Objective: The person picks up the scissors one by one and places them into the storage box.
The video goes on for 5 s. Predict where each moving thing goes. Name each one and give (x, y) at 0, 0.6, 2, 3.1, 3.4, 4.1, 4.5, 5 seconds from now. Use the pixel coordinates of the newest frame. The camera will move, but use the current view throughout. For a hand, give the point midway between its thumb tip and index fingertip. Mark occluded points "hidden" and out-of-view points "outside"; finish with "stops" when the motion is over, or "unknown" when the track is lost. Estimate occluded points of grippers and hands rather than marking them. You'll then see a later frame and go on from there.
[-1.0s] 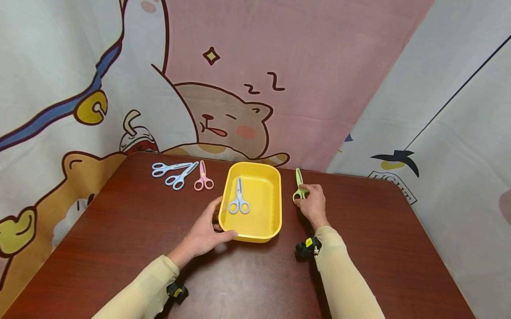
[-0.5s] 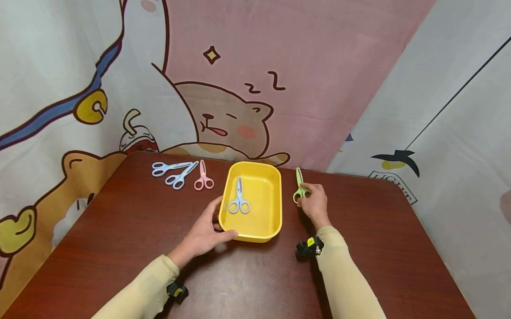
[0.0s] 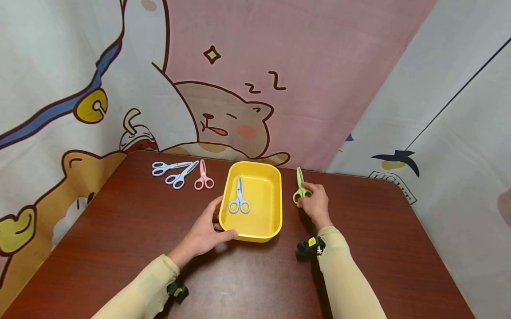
green scissors: (301, 185) (302, 185) (306, 182) (307, 181) (306, 180) (304, 178) stops
right hand: (307, 193) (308, 191) (312, 188) (312, 186) (311, 185) (309, 183) stops

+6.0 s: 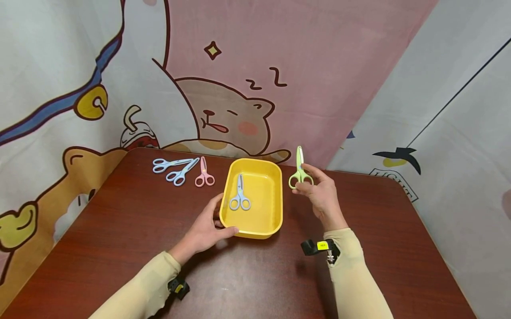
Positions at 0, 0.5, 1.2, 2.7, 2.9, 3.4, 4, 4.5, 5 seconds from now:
green scissors: (300, 169) (299, 168) (293, 168) (279, 173) (279, 174) (276, 176) (271, 177) (265, 180) (263, 182)
right hand: (305, 175) (303, 174) (297, 174) (284, 178) (282, 179) (279, 181) (275, 182) (270, 185) (266, 187)

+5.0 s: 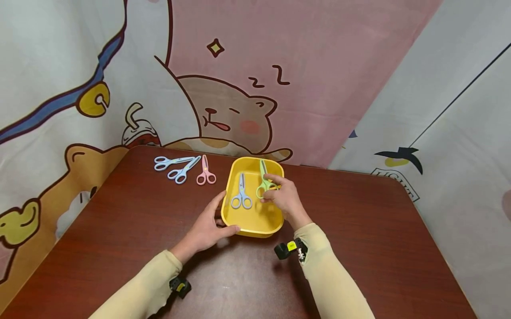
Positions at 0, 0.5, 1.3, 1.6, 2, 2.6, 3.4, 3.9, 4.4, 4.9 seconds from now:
green scissors: (265, 181) (261, 182) (256, 185) (255, 187) (254, 190) stops
right hand: (268, 186) (265, 187) (261, 190) (260, 191) (259, 193) (260, 193) (260, 195) stops

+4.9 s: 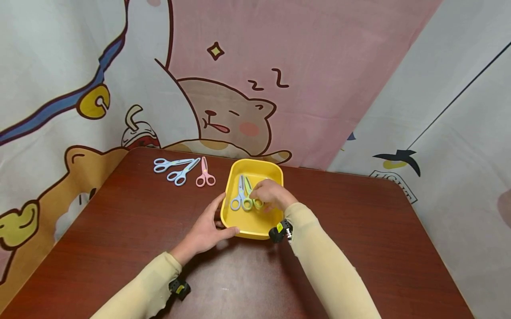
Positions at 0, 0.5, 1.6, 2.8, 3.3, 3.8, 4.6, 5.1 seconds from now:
right hand: (255, 197) (256, 195) (261, 193) (273, 193) (283, 193) (290, 199) (285, 212) (283, 215)

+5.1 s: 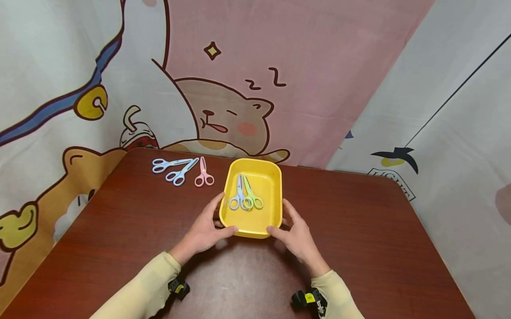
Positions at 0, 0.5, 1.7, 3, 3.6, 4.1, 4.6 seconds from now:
left hand: (235, 210) (236, 210) (237, 211) (226, 194) (221, 182) (215, 175) (213, 174)

